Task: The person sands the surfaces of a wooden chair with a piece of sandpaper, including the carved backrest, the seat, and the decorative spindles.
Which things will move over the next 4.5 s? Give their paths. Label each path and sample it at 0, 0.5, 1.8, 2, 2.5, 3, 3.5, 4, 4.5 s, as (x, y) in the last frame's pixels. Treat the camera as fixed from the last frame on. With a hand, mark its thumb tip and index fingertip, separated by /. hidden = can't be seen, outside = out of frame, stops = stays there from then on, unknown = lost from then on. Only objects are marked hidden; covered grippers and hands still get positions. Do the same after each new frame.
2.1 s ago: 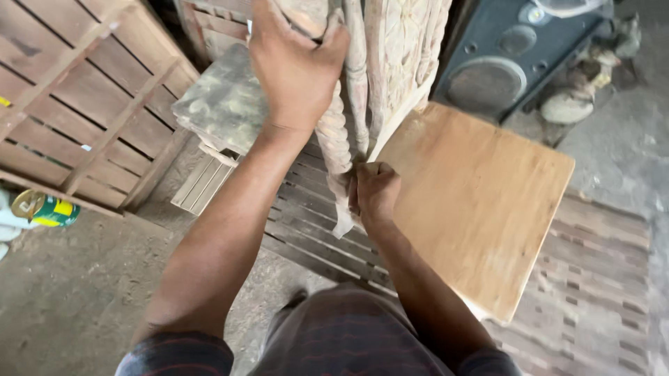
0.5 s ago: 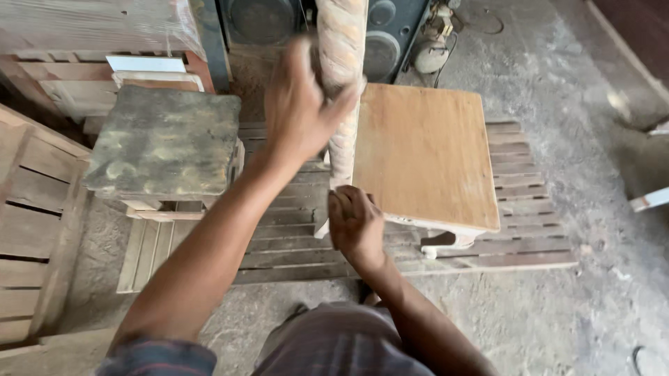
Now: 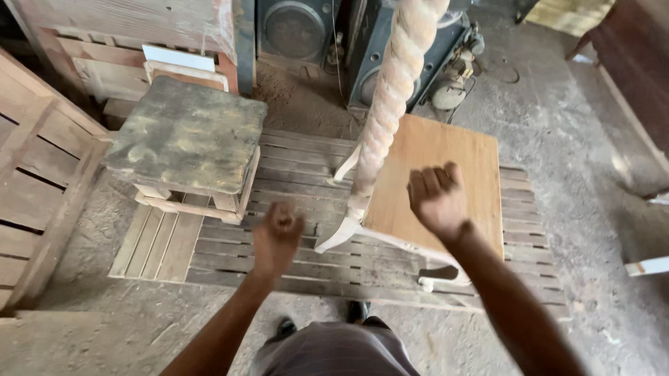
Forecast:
folded piece of sandpaper: hidden (402, 230) (406, 111) (398, 127) (380, 147) (385, 143) (414, 83) (407, 51) (419, 73)
left hand: (307, 217)/(299, 210) (385, 239)/(382, 234) (426, 30)/(395, 3) (429, 38)/(397, 8) (423, 36)/(389, 14) (419, 34)/(385, 8) (417, 40)/(386, 10) (418, 40)/(385, 20) (416, 41)/(386, 24)
right hand: (410, 182)/(410, 184) (393, 222)/(394, 210) (400, 123)/(405, 109) (402, 135)/(396, 118) (388, 157)/(380, 143) (391, 152)/(384, 145) (407, 82)/(411, 60) (401, 57)/(405, 41) (414, 68)/(414, 45)

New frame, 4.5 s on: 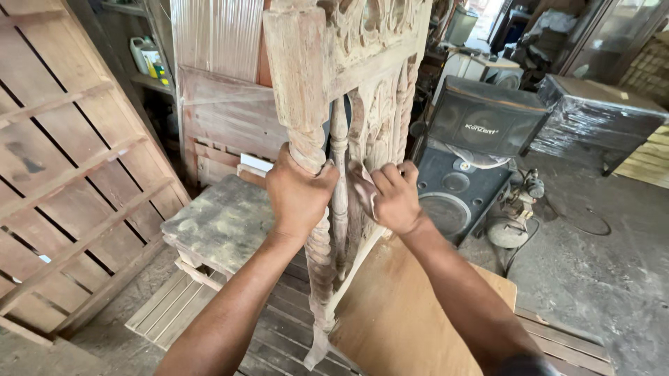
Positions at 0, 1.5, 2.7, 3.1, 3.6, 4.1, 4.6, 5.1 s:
folded piece of sandpaper: (363, 186) (357, 128) (372, 135) (367, 146) (357, 163) (381, 141) (378, 142) (417, 146)
right hand: (361, 182)/(354, 164) (355, 139)/(373, 138) (371, 141)/(361, 118) (357, 147)/(366, 135) (351, 162)/(343, 146) (367, 145)/(370, 141) (368, 147)/(377, 140) (399, 159)/(406, 137)

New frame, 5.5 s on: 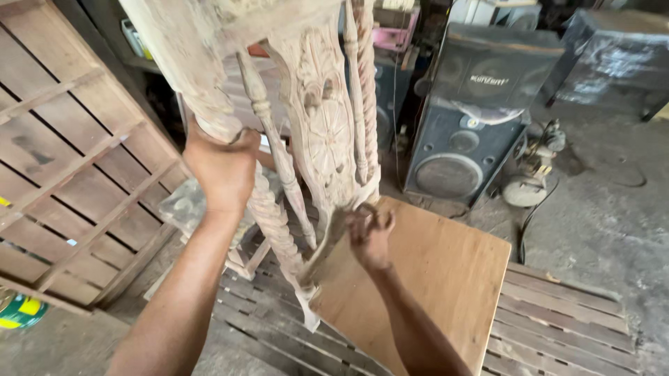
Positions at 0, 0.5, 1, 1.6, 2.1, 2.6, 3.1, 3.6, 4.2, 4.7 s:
folded piece of sandpaper: (363, 214) (378, 226) (374, 216) (363, 195) (360, 189) (357, 192) (362, 198) (358, 194) (356, 175) (356, 196)
left hand: (249, 131)/(223, 110) (251, 134)/(228, 114) (249, 129)/(225, 107) (247, 133)/(231, 117) (238, 138)/(233, 121) (240, 133)/(227, 115) (242, 135)/(231, 118) (244, 128)/(232, 115) (246, 134)/(232, 120) (242, 130)/(221, 111)
right hand: (353, 211)/(352, 200) (369, 225)/(364, 222) (373, 220)/(375, 224) (357, 197)/(359, 198) (355, 185)/(357, 189) (354, 186)/(359, 187) (360, 194)/(358, 186) (360, 191)/(359, 186) (356, 178)/(359, 173) (348, 195)/(351, 193)

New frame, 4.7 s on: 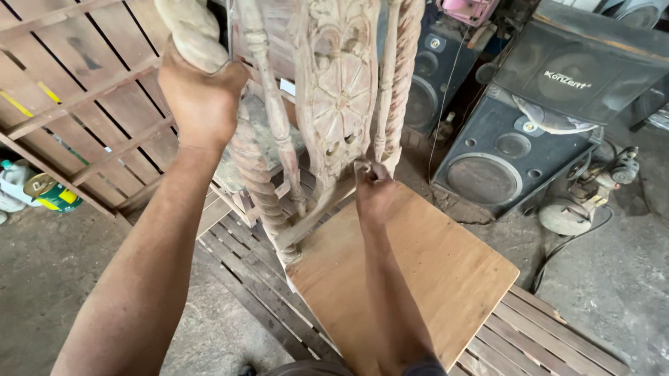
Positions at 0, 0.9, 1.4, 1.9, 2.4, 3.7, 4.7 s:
folded piece of sandpaper: (366, 169) (354, 192) (353, 180) (347, 179) (355, 166) (346, 180) (349, 265)
left hand: (234, 61)/(214, 33) (235, 69)/(219, 43) (240, 72)/(228, 46) (234, 65)/(217, 38) (232, 65)/(217, 44) (241, 62)/(228, 44) (338, 267)/(336, 265)
right hand: (358, 166)/(362, 165) (353, 177)/(356, 173) (348, 172)/(352, 172) (351, 176)/(351, 173) (352, 164)/(357, 161) (340, 179)/(346, 176) (364, 249)/(366, 233)

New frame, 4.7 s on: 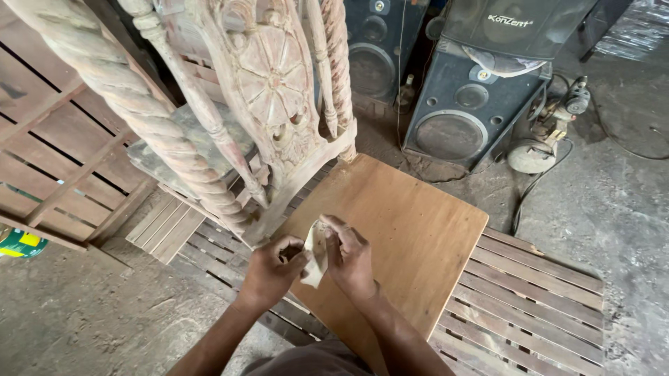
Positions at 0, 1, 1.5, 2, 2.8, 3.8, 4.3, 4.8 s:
folded piece of sandpaper: (317, 251) (378, 65) (357, 71) (384, 138) (369, 169) outside (349, 300) (320, 256)
small pale scrap of sandpaper: (290, 252) (135, 87) (243, 125) (248, 166) hidden (179, 280) hidden hidden
left hand: (307, 255)/(305, 254) (237, 72)/(210, 22) (285, 122)/(284, 89) (290, 182)/(292, 166) (213, 172)/(209, 169) (202, 277)/(189, 269) unknown
right hand: (328, 232)/(326, 216) (368, 62)/(361, 63) (350, 80)/(358, 69) (369, 126)/(368, 123) (358, 172)/(355, 169) outside (348, 315)/(350, 303) (336, 232)/(335, 223)

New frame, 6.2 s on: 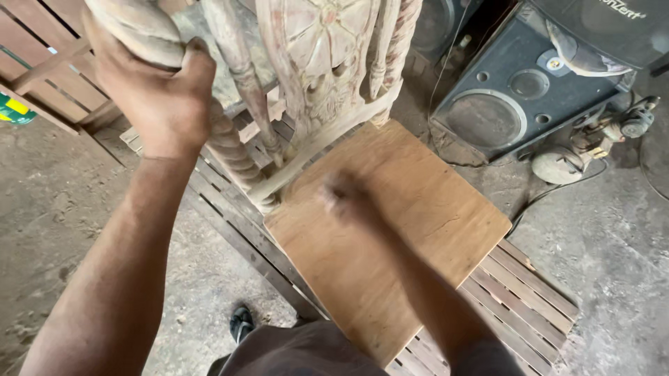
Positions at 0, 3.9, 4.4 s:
folded piece of sandpaper: (332, 193) (414, 280) (335, 261)
right hand: (381, 141)/(384, 129) (400, 293)/(410, 274) (338, 290)/(327, 271)

